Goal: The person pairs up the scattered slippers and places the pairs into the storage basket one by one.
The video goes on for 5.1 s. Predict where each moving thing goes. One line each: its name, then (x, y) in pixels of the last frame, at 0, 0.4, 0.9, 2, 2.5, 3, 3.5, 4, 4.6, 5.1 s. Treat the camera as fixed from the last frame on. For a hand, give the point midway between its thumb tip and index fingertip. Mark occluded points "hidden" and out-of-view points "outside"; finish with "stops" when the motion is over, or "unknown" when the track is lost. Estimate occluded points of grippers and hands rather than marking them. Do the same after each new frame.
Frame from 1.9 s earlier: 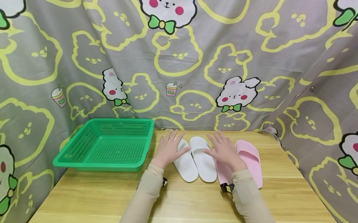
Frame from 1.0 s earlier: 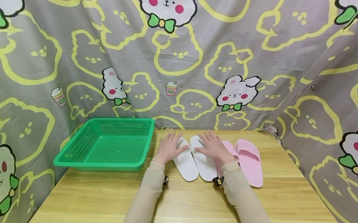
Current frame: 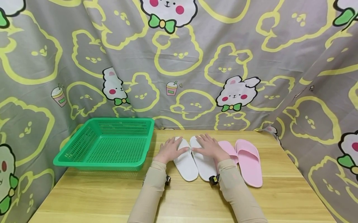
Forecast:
white slipper: (184, 160) (184, 160) (184, 160) (182, 159) (181, 157) (179, 156) stops
white slipper: (204, 159) (204, 159) (203, 159) (203, 159) (202, 158) (202, 158) (204, 157) (205, 156) (207, 154) (211, 152)

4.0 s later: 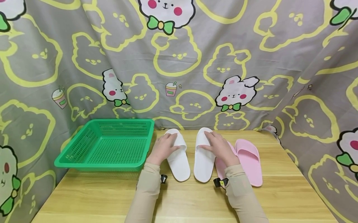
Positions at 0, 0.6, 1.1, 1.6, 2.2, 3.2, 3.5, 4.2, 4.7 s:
white slipper: (177, 155) (178, 155) (179, 154) (180, 152) (181, 150) (182, 147) (181, 145) (180, 141) (180, 137)
white slipper: (204, 155) (207, 154) (211, 151) (212, 150) (212, 149) (212, 147) (212, 146) (212, 143) (213, 139)
left hand: (179, 141) (179, 141) (178, 140) (177, 139) (176, 139) (177, 137) (176, 136) (175, 133) (173, 131)
right hand: (202, 140) (207, 138) (212, 136) (214, 135) (215, 136) (217, 135) (218, 135) (221, 133) (226, 128)

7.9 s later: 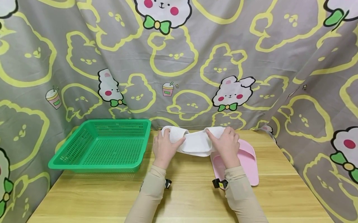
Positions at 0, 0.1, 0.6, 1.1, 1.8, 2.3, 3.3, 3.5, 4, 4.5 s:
white slipper: (183, 142) (183, 142) (182, 142) (180, 141) (178, 139) stops
white slipper: (204, 140) (203, 140) (201, 139) (200, 138) (197, 137) stops
left hand: (177, 135) (177, 135) (176, 135) (174, 134) (170, 133) stops
right hand: (219, 131) (218, 131) (217, 130) (214, 131) (211, 130) (207, 131) (208, 137) stops

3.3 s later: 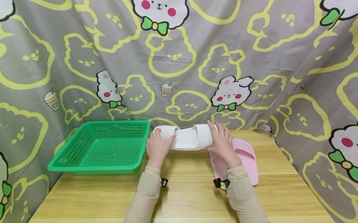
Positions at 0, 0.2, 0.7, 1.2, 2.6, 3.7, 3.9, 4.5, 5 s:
right hand: (207, 137) (207, 137) (206, 139) (205, 139) (202, 139) stops

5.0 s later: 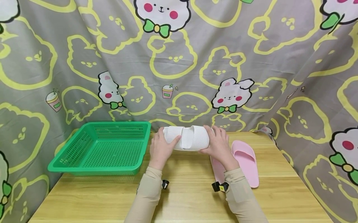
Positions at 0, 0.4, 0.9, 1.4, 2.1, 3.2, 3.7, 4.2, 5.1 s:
left hand: (171, 132) (174, 134) (176, 136) (177, 140) (178, 141) (180, 142) stops

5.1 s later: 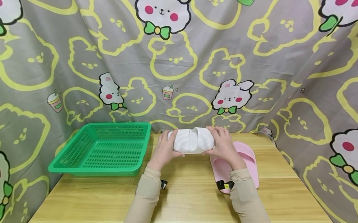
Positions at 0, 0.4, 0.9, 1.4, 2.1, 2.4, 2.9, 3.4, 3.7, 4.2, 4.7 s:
left hand: (181, 143) (181, 142) (181, 141) (177, 140) (172, 136) (170, 138) (162, 138) (148, 141) (137, 143) (125, 147) (116, 155)
right hand: (206, 142) (207, 141) (208, 140) (209, 140) (211, 139) (212, 139) (212, 138) (212, 138) (211, 138) (211, 138) (208, 139)

